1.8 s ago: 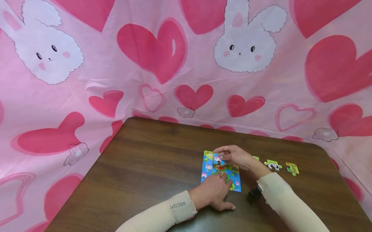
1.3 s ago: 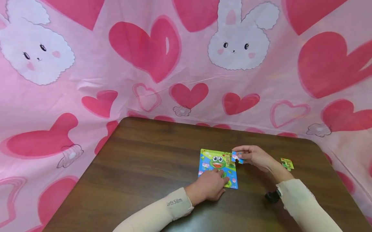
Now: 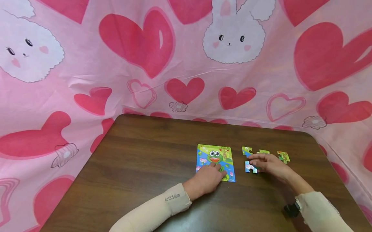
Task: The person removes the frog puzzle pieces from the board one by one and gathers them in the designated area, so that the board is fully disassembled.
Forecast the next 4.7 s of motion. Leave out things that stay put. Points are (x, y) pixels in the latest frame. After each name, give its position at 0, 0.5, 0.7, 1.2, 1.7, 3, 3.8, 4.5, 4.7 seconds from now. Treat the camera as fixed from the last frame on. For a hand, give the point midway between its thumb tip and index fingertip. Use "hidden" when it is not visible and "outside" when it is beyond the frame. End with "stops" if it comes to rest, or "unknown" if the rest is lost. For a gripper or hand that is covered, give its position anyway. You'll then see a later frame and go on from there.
left hand: (223, 179) (223, 179) (223, 179) (225, 182) (226, 186) (229, 190) stops
right hand: (251, 162) (252, 160) (253, 160) (255, 159) (254, 153) (221, 147) (211, 146) (211, 151) (211, 151)

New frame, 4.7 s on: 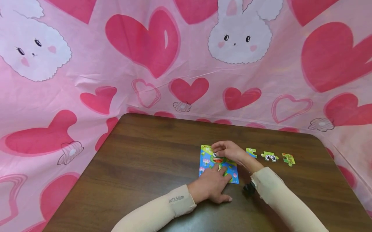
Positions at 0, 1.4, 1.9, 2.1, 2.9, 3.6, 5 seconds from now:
frog mouth puzzle piece: (219, 160) (226, 156) (243, 155) (250, 155) (273, 167) (276, 173) (275, 173)
right hand: (214, 152) (224, 148) (240, 146) (247, 146) (270, 156) (272, 164) (276, 161)

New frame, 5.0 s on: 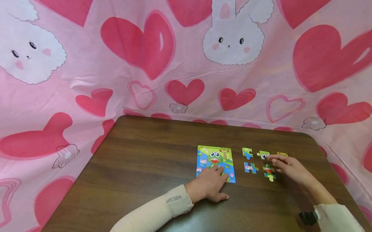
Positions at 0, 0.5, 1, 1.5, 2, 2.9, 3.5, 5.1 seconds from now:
blue and green edge puzzle piece: (228, 164) (228, 164) (228, 164) (228, 164) (228, 164) (228, 164) (227, 162) (257, 162)
right hand: (271, 160) (269, 153) (253, 148) (234, 147) (222, 151) (223, 157) (224, 158) (256, 154)

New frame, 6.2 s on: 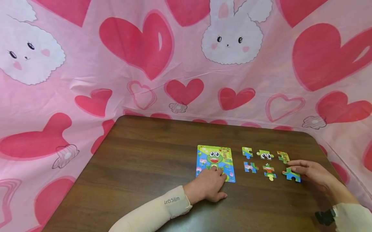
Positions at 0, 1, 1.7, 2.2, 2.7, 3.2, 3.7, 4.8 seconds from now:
left hand: (226, 190) (227, 192) (224, 195) stops

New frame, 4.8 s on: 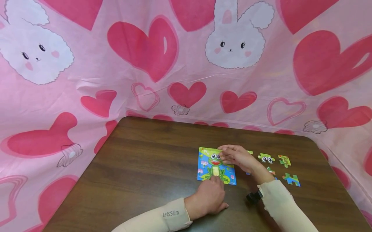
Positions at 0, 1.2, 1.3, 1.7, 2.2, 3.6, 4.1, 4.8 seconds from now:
right hand: (222, 150) (212, 154) (211, 155) (208, 155) (205, 158) (204, 159) stops

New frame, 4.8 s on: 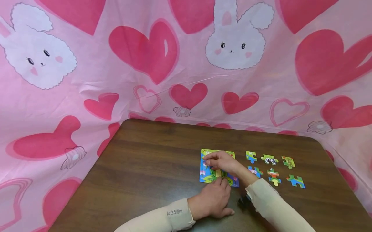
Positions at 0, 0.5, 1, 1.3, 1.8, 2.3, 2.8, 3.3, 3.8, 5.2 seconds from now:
blue corner puzzle piece with lotus and frog leg: (206, 175) (206, 175) (206, 175) (206, 174) (206, 173) (209, 168) (216, 165) (225, 160) (233, 158) (261, 160)
right hand: (206, 162) (206, 165) (206, 166) (205, 167) (206, 170) (208, 166) (214, 161) (221, 155) (230, 153) (259, 154)

